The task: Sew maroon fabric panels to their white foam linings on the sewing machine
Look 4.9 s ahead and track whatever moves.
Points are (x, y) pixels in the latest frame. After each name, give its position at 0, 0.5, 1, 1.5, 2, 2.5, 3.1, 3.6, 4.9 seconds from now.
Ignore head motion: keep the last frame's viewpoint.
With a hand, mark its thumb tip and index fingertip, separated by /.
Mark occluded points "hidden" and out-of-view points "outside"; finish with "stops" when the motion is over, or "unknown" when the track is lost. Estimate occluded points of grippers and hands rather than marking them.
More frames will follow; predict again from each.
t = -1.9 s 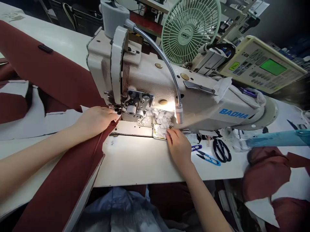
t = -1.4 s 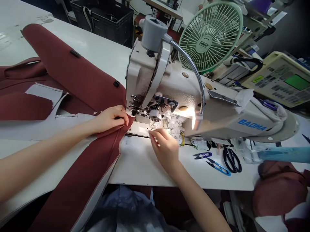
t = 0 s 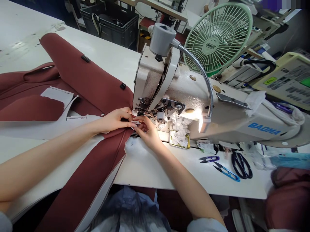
maroon foam-lined fabric cover: (94, 93) (95, 93) (95, 93) (94, 92) (96, 92) (96, 91) (96, 92) (98, 92) (101, 87)
left hand: (137, 125)/(132, 127) (135, 122)/(130, 127) (134, 123)/(130, 128) (134, 122)/(132, 124) (136, 117)/(132, 119) (134, 119)/(132, 122) (133, 126)/(135, 127) (135, 124)/(135, 126) (132, 124)/(131, 128)
right hand: (133, 127)/(134, 121) (135, 125)/(139, 127) (138, 124)/(140, 126) (140, 125)/(141, 127) (141, 120)/(140, 122) (142, 120)/(139, 122) (143, 124)/(141, 125) (135, 136)/(132, 135) (137, 143)/(135, 146)

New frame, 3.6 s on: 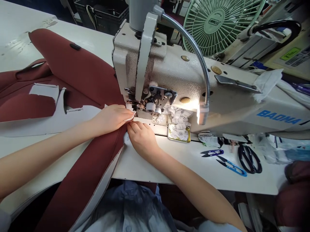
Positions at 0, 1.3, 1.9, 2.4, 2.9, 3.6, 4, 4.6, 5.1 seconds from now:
maroon foam-lined fabric cover: (87, 85) (89, 79) (88, 77) (85, 77) (83, 77) (75, 81) (75, 82) (80, 82) (82, 82)
left hand: (130, 118)/(131, 120) (127, 118)/(126, 122) (116, 122)/(123, 123) (131, 118)/(131, 118) (131, 116)/(132, 117) (129, 112)/(131, 115) unknown
right hand: (131, 130)/(129, 130) (132, 137)/(131, 140) (137, 140)/(134, 137) (136, 136)/(134, 130) (136, 131)/(131, 122) (132, 122)/(131, 119) (126, 129)/(124, 121) (120, 123)/(121, 116) (119, 126)/(119, 119)

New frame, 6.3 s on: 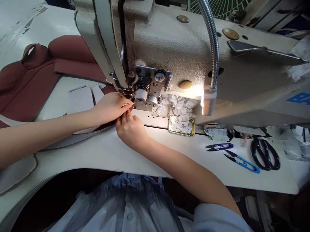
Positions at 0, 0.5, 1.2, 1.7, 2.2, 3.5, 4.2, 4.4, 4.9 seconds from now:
maroon foam-lined fabric cover: (56, 67) (56, 66) (53, 65) (46, 63) (40, 61) (39, 60) (37, 57) stops
right hand: (123, 120)/(121, 116) (94, 142)/(95, 134) (101, 138)/(99, 132) (112, 139)/(109, 132) (122, 134)/(117, 129) (170, 113)/(165, 109) (161, 112)/(158, 103) (156, 116)/(155, 103) (112, 143)/(113, 143)

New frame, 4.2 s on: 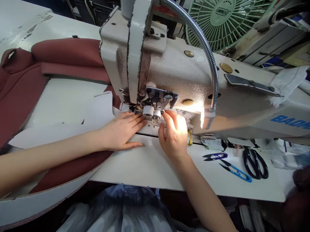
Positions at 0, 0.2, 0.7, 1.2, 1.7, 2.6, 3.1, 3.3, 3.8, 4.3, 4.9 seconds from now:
maroon foam-lined fabric cover: (46, 70) (43, 71) (44, 71) (43, 69) (42, 67) (39, 63) (36, 61) (36, 61) (41, 60) (41, 60) (33, 57)
left hand: (143, 144)/(147, 123) (130, 133)/(140, 124) (108, 125)/(120, 123) (117, 126)/(118, 130) (119, 126)/(121, 129) (120, 124)/(123, 127) (119, 123)/(122, 124) (122, 122)/(125, 122) (122, 119)/(126, 124) (123, 121)/(125, 126) (126, 118)/(130, 121)
right hand: (162, 124)/(159, 114) (157, 126)/(155, 114) (113, 154)/(112, 153) (122, 154)/(122, 152) (124, 153)/(121, 149) (124, 147)/(120, 135) (128, 152)/(124, 142) (127, 146)/(124, 137) (126, 136)/(124, 134) (128, 134)/(126, 134) (134, 127)/(131, 125)

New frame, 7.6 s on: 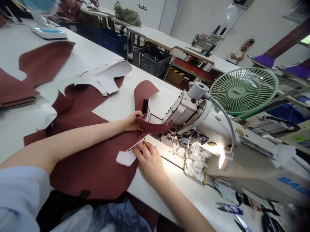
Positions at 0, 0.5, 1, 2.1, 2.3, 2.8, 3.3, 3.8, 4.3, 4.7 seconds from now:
maroon foam-lined fabric cover: (85, 151) (88, 129) (103, 124) (115, 118) (117, 116) (118, 117) (116, 128) (119, 124) (122, 117) (122, 116)
right hand: (140, 155)/(134, 148) (140, 158)/(135, 150) (148, 156)/(143, 148) (158, 151)/(154, 141) (159, 151)/(155, 141) (159, 153)/(155, 142) (157, 153)/(154, 151) (154, 153)/(152, 152) (154, 151)/(151, 146) (153, 152)/(150, 145)

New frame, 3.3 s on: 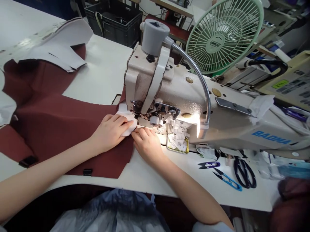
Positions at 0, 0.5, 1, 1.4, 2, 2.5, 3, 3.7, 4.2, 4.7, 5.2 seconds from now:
maroon foam-lined fabric cover: (65, 124) (68, 118) (70, 108) (71, 106) (73, 104) (75, 101) (75, 101) (73, 100) (72, 100) (72, 99) (72, 97)
left hand: (127, 131)/(134, 125) (130, 129)/(136, 125) (128, 124)/(135, 124) (128, 121)/(135, 122) (127, 118)/(133, 121) (131, 120)/(135, 121) (132, 117)/(132, 120) (130, 115)/(130, 118) (129, 122)/(129, 125) (127, 123)/(133, 123) (127, 120)/(132, 121)
right hand: (135, 137)/(132, 135) (132, 138)/(131, 137) (131, 136)/(128, 131) (131, 137)/(127, 130) (129, 139)/(126, 134) (132, 136)/(127, 129) (132, 135)/(128, 126) (128, 137)/(126, 128) (128, 136)/(126, 128) (127, 136)/(128, 125) (127, 133)/(130, 121)

